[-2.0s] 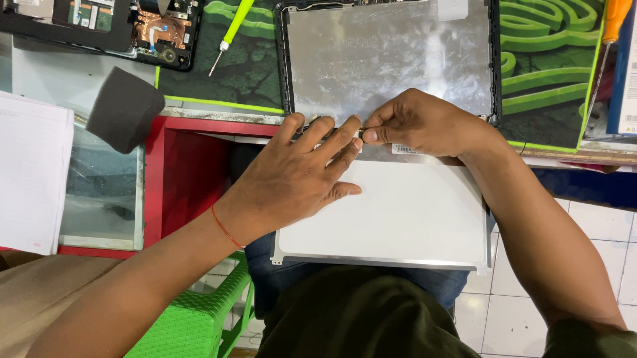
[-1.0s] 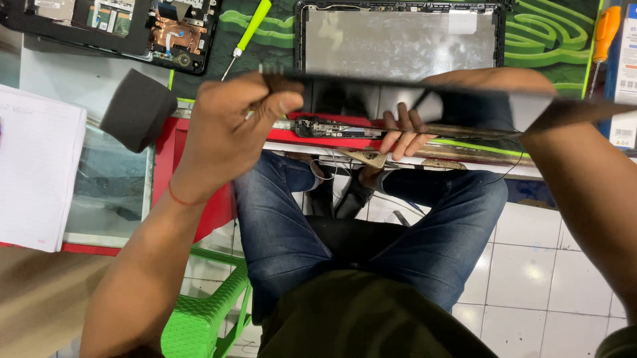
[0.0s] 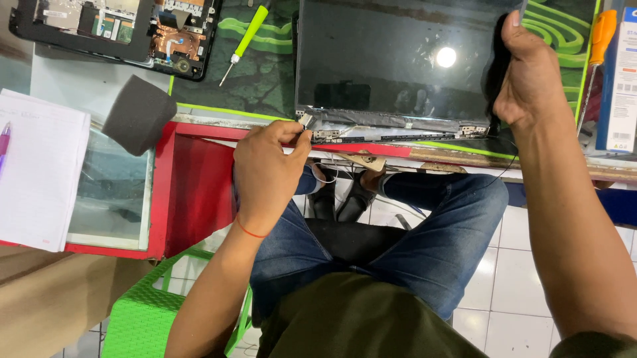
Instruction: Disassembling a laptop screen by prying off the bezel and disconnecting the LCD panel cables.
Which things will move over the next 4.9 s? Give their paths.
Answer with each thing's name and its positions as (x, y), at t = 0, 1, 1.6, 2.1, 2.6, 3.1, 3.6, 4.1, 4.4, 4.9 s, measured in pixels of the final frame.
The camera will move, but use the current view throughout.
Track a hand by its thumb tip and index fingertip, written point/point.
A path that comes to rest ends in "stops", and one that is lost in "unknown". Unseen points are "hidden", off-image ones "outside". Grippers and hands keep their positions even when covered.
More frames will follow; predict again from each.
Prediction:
laptop LCD panel: (400, 58) (395, 64) (394, 65) (391, 67) (386, 68) (387, 68) (386, 72) stops
black laptop lid cover with foil lining: (398, 70) (378, 60) (375, 53) (387, 55) (401, 56) (412, 54) (413, 58) (419, 56) (412, 53) (390, 58)
left hand: (308, 133)/(304, 137) (309, 87)/(297, 97) (313, 86)/(303, 77) (308, 81)/(303, 71) (304, 82)/(294, 63) (299, 82)/(293, 64) (299, 85)/(291, 69) (303, 87)/(299, 67) (308, 86)/(299, 62) (302, 94)/(300, 66)
right hand: (511, 10)/(489, 24) (492, 14)/(482, 13) (475, 32)/(485, 2) (477, 36)/(489, 3) (469, 34)/(483, 1) (465, 39)/(483, 4) (461, 45)/(486, 8) (456, 50)/(491, 6) (455, 52)/(488, 9) (457, 48)/(476, 17)

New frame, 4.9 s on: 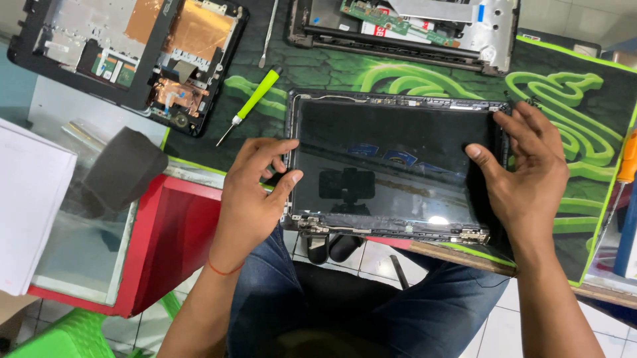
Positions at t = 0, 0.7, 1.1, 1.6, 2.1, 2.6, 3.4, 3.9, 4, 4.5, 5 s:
laptop LCD panel: (394, 166) (381, 165) (372, 166) (372, 168) (377, 169) (381, 166) (389, 170) (381, 163) (382, 162) (385, 167) (384, 172)
black laptop lid cover with foil lining: (394, 167) (360, 171) (346, 172) (347, 172) (361, 169) (375, 167) (388, 180) (374, 175) stops
left hand: (297, 173)/(298, 146) (294, 186)/(297, 163) (297, 193)/(273, 154) (293, 198)/(274, 150) (293, 198)/(289, 138) (295, 193)/(296, 132) (320, 221)/(320, 161) (318, 221)/(315, 169) (318, 220)/(314, 168) (317, 219)/(314, 172) (314, 207)/(312, 172)
right hand: (471, 145)/(497, 117) (467, 150)/(481, 123) (448, 172)/(470, 131) (445, 174)/(466, 129) (440, 177)/(458, 134) (439, 174)/(460, 133) (433, 189)/(446, 144) (340, 237)/(337, 228) (340, 236)/(334, 230) (340, 235)/(333, 228) (340, 230)/(329, 228)

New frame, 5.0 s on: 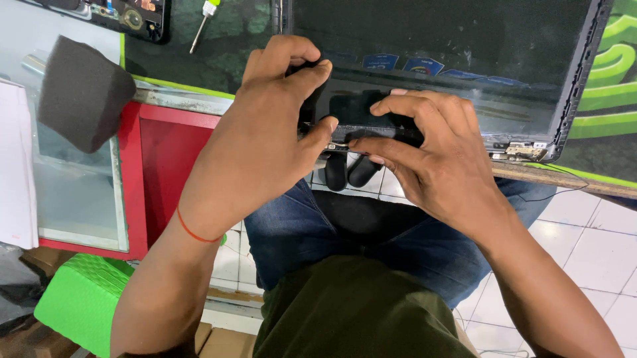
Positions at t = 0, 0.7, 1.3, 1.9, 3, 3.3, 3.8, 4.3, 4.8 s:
left hand: (334, 122)/(326, 72) (339, 145)/(327, 76) (343, 147)/(329, 88) (351, 143)/(330, 91) (333, 139)/(329, 101) (348, 142)/(328, 97) (348, 135)/(344, 136) (355, 139)/(343, 149) (351, 145)/(347, 126)
right hand: (370, 149)/(356, 147) (368, 147)/(358, 146) (370, 152)/(374, 151) (370, 153)/(371, 149) (370, 150)/(372, 141) (371, 149)/(371, 146) (372, 154)/(381, 145) (374, 156)/(382, 146) (371, 156)/(374, 148)

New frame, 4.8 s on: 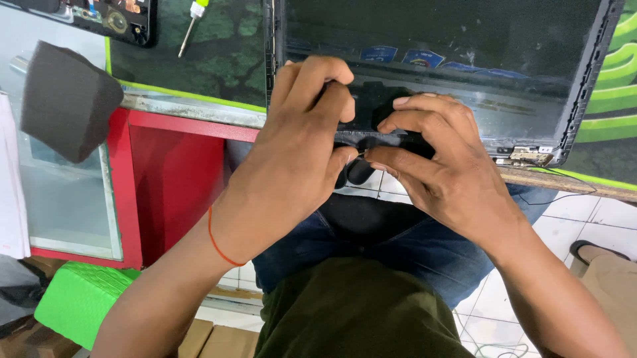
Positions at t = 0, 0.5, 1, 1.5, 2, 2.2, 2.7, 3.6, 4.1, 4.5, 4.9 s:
laptop LCD panel: (434, 56) (434, 55) (434, 57) (434, 60) (437, 59) (435, 54) (429, 41) (423, 46) (427, 46) stops
left hand: (349, 150)/(344, 132) (337, 144)/(330, 138) (329, 134)/(324, 145) (327, 122)/(344, 136) (323, 126)/(337, 148) (348, 138)/(329, 134) (324, 195)/(317, 123) (335, 148)/(331, 142) (326, 150)/(343, 135) (340, 147)/(347, 135) (346, 145)/(358, 129)
right hand: (370, 161)/(373, 153) (372, 157)/(371, 150) (372, 158)/(376, 150) (371, 158)/(376, 151) (372, 161)/(375, 151) (371, 159)/(375, 150) (380, 151)/(362, 150) (368, 151)/(357, 152) (367, 150)/(362, 149) (367, 157)/(374, 149) (367, 156)/(375, 151)

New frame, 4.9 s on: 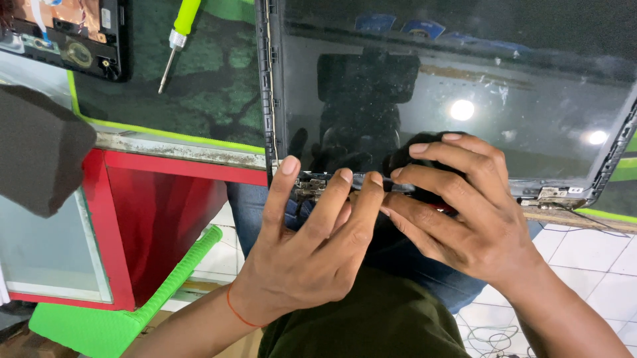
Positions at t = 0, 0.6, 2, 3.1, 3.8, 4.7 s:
laptop LCD panel: (453, 75) (466, 97) (467, 114) stops
left hand: (361, 207)/(372, 182) (349, 211)/(367, 215) (432, 257)/(437, 256) (465, 188)/(465, 181) (452, 234)/(439, 231) (481, 221)/(429, 212)
right hand: (381, 206)/(390, 201) (405, 270)/(384, 255) (464, 117)/(464, 117) (463, 164)/(455, 153) (446, 225)/(433, 218) outside/(626, 211)

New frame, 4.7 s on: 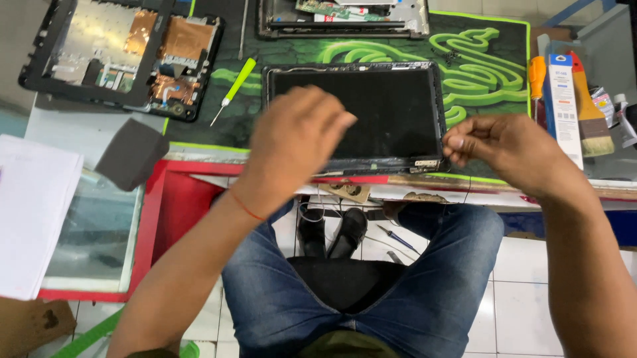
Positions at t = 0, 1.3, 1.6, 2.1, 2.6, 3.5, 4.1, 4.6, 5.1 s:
lime green screwdriver: (235, 87) outside outside outside outside outside (439, 14) (449, 9) (461, 3)
left hand: (348, 120)/(329, 125) outside outside outside outside outside (442, 17)/(416, 14) (433, 29)/(444, 23) outside
right hand: (450, 144)/(444, 150) (461, 53)/(463, 61) (444, 8)/(446, 22) (439, 12)/(433, 31) (463, 10)/(452, 31) (453, 18)/(446, 34) (435, 49)/(419, 39) (425, 61)/(419, 54) (424, 59)/(443, 50)

